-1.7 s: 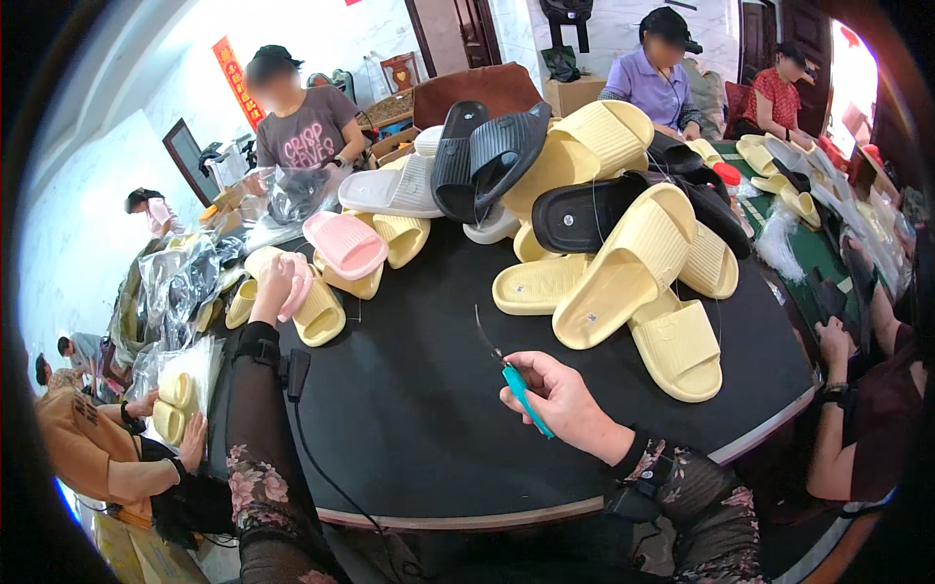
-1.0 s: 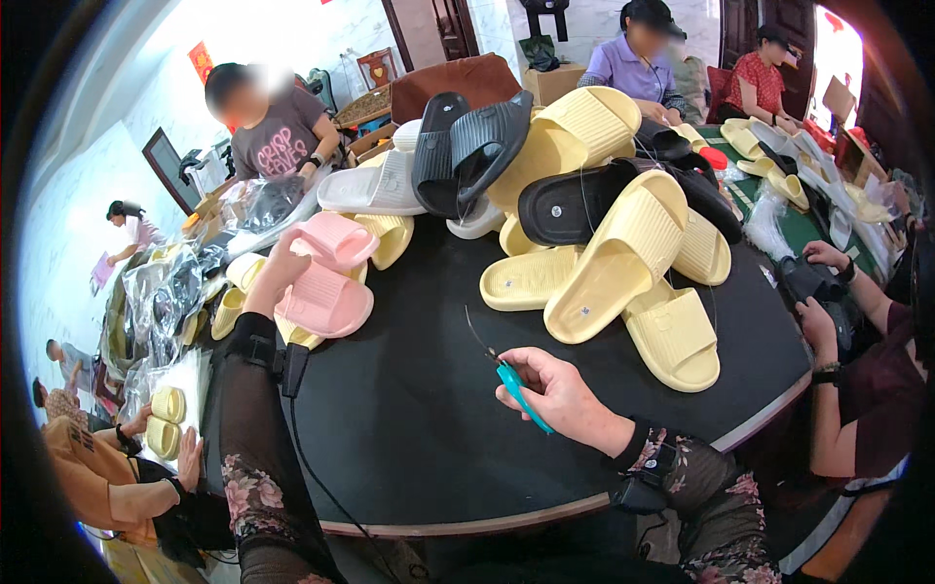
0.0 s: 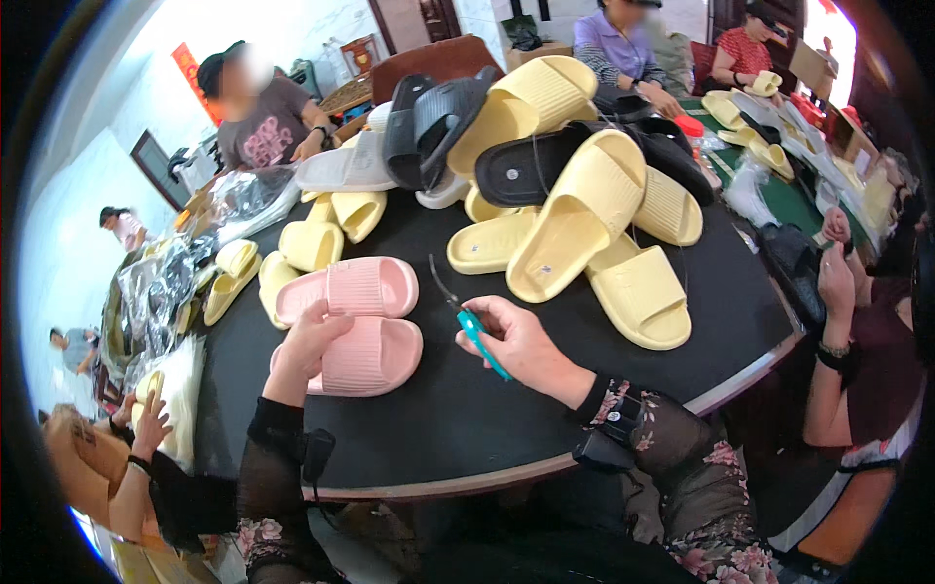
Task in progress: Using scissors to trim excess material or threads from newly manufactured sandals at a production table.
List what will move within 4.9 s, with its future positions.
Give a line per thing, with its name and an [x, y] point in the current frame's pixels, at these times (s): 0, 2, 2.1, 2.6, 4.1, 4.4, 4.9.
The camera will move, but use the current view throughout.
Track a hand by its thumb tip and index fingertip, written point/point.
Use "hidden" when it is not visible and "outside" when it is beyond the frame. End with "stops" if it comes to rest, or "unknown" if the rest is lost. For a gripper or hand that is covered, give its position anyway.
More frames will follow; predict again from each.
teal-handled scissors: [467, 321] [417, 334] [424, 343] [420, 356] [441, 321] [438, 316] [462, 301]
pair of pink sandals: [351, 324] [317, 316] [329, 307] [332, 309] [377, 317] [372, 309] [383, 330]
left hand: [350, 322]/[352, 305] [324, 311]/[307, 284] [330, 305]/[313, 279] [326, 316]/[310, 285] [352, 326]/[356, 303] [349, 324]/[352, 302] [372, 336]/[372, 310]
right hand: [461, 338]/[463, 313] [412, 352]/[415, 322] [420, 360]/[424, 331] [422, 376]/[423, 345] [431, 338]/[442, 307] [430, 332]/[441, 298] [453, 319]/[459, 289]

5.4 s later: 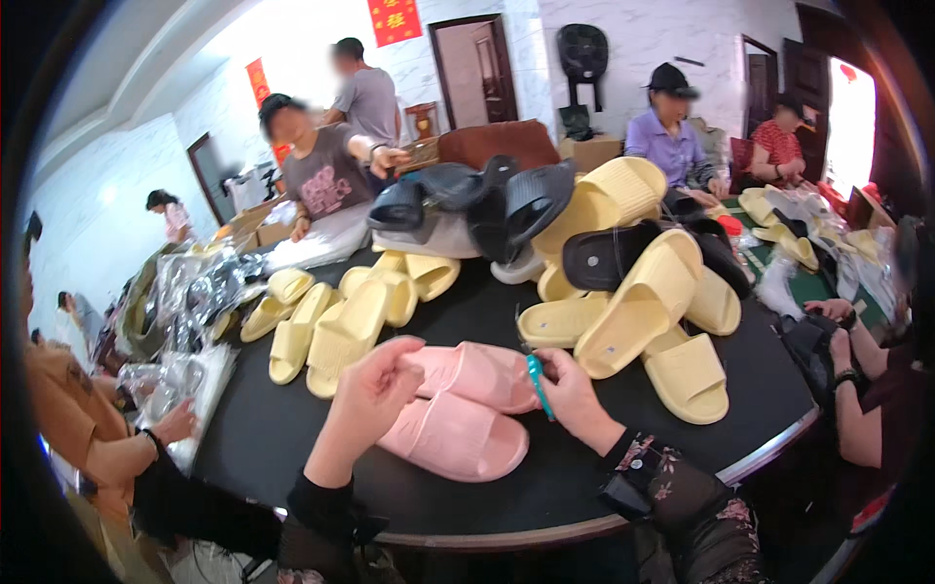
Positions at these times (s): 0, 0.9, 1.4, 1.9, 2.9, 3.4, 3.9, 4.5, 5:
teal-handled scissors: [535, 371] [550, 392] [559, 404] [554, 392] [543, 369] stops
left hand: [414, 373]/[419, 347] outside/[370, 187] [207, 565]/[271, 253] outside/[461, 331] unknown
right hand: [529, 371]/[531, 355] [537, 362]/[534, 351] [537, 365]/[533, 360] [553, 358]/[548, 355] [539, 372]/[536, 356] stops

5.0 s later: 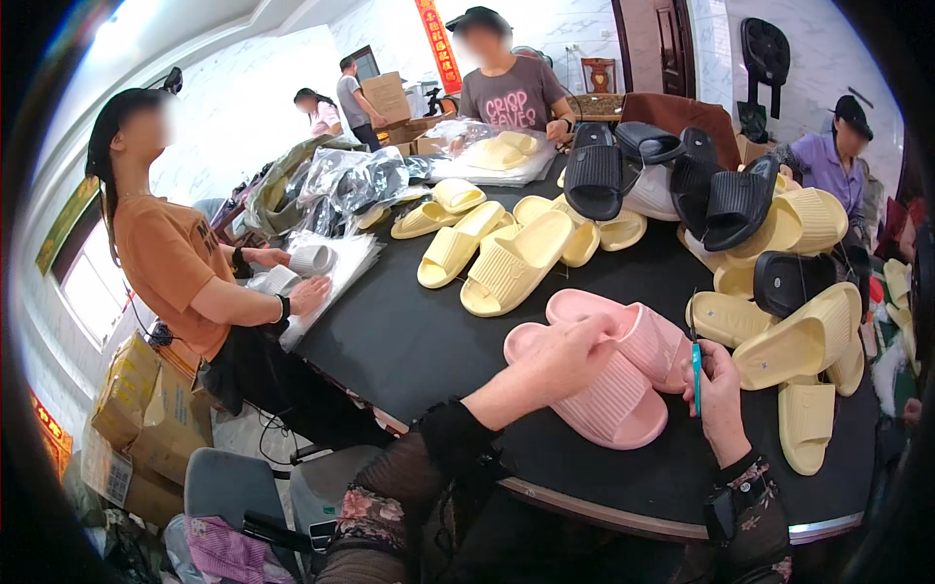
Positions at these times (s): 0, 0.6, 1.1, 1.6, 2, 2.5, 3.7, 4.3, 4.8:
teal-handled scissors: [695, 362] [684, 358] [683, 350] [654, 376] [652, 379] [664, 367] [655, 378] [667, 373] [666, 361]
pair of pink sandals: [603, 362] [596, 365] [593, 347] [585, 290] [595, 305] [610, 318] [602, 297] [591, 321] [613, 337]
left hand: [611, 346]/[609, 329] [629, 349]/[626, 330] [595, 350]/[599, 328] [586, 297]/[576, 255] [585, 324]/[587, 284] [588, 340]/[595, 308] [583, 322]/[585, 276] [589, 339]/[596, 306] [593, 330]/[602, 307]
right hand: [689, 362]/[691, 345] [682, 364]/[686, 343] [673, 356]/[682, 335] [645, 391]/[658, 361] [646, 391]/[655, 367] [652, 379]/[667, 354] [644, 391]/[659, 364] [651, 384]/[666, 360] [662, 366]/[676, 341]

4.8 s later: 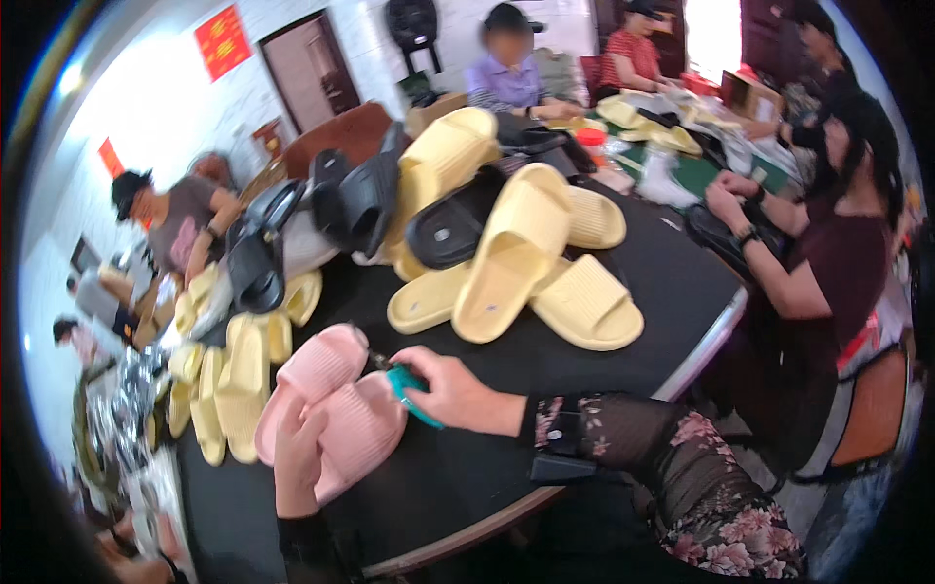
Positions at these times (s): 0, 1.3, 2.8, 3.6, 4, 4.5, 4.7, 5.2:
teal-handled scissors: [400, 383] [586, 253] [364, 404] [372, 388] [376, 380] [391, 399] [401, 398] [398, 380]
pair of pink sandals: [333, 409] [542, 256] [557, 258] stops
pair of yellow sandals: [229, 394] [229, 394] [245, 401] [306, 445] [306, 445] [306, 445] [335, 431] [296, 390]
left hand: [323, 410]/[319, 383] [557, 245]/[574, 250] [239, 435]/[228, 417] [391, 420]/[393, 414] [369, 432]/[363, 414] [313, 418]/[303, 404] [338, 398]/[336, 383] [295, 408]/[284, 370]
right hand: [400, 390]/[396, 360] [583, 258]/[573, 239] [356, 421]/[355, 396] [367, 404]/[360, 380] [371, 400]/[361, 373] [389, 416]/[379, 395] [400, 420]/[389, 391] [395, 400]/[387, 370]

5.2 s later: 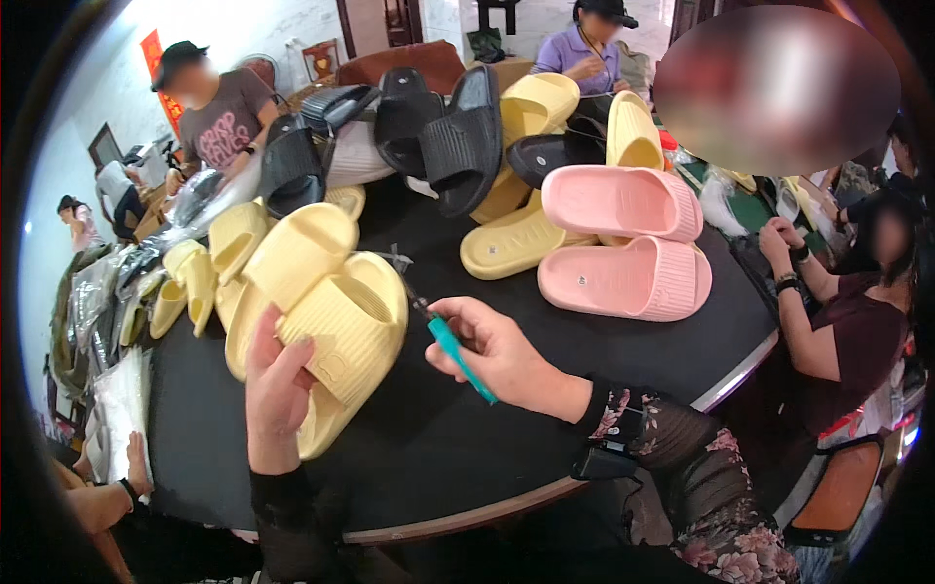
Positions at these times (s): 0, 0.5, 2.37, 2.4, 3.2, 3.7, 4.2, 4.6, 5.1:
teal-handled scissors: [440, 330] [422, 369] [451, 330] [452, 329] [445, 329] [449, 323] [455, 322] [443, 344] [435, 336]
pair of yellow sandals: [317, 318] [295, 311] [353, 350] [354, 347] [372, 360] [372, 360] [372, 360] [368, 363] [335, 326]
left hand: [305, 340]/[298, 290] [302, 353]/[266, 302] [358, 367]/[354, 323] [359, 365]/[356, 321] [310, 331]/[320, 338] [273, 324]/[278, 317] [322, 348]/[328, 332] [335, 344]/[350, 330] [304, 334]/[312, 306]
right hand: [433, 352]/[427, 315] [428, 393]/[423, 346] [444, 350]/[442, 318] [446, 350]/[444, 318] [442, 346]/[450, 314] [448, 341]/[456, 311] [458, 338]/[463, 310] [450, 357]/[448, 334] [437, 357]/[437, 322]

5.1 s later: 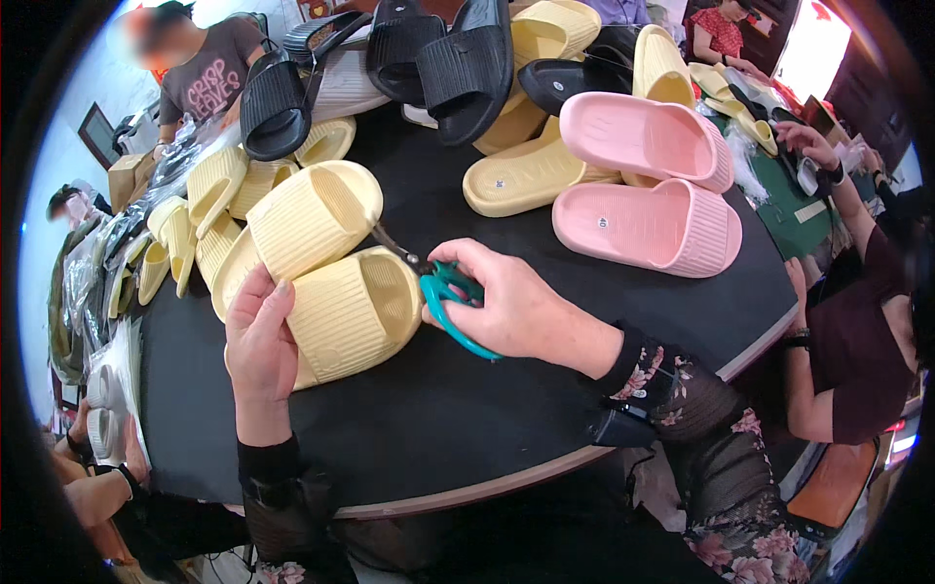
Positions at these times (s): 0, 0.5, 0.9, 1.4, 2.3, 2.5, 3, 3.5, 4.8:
teal-handled scissors: [435, 280] [424, 305] [427, 283] [436, 271] [452, 238] [457, 228] [537, 177] [758, 152] [395, 319]
pair of yellow sandals: [318, 272] [309, 258] [316, 254] [317, 256] [354, 316] [362, 320] [479, 267] [634, 227] [635, 243]
left hand: [283, 282]/[293, 250] [268, 283]/[268, 244] [282, 295]/[279, 249] [304, 316]/[301, 263] [324, 303]/[326, 270] [323, 307]/[323, 269] [421, 222]/[422, 175] [683, 246]/[678, 193] [244, 450]/[242, 442]
right hand: [437, 305]/[438, 263] [429, 332]/[428, 286] [432, 309]/[432, 263] [431, 302]/[431, 246] [448, 251]/[449, 221] [451, 237]/[454, 210] [519, 193]/[530, 120] [769, 143]/[735, 88] [385, 345]/[384, 315]

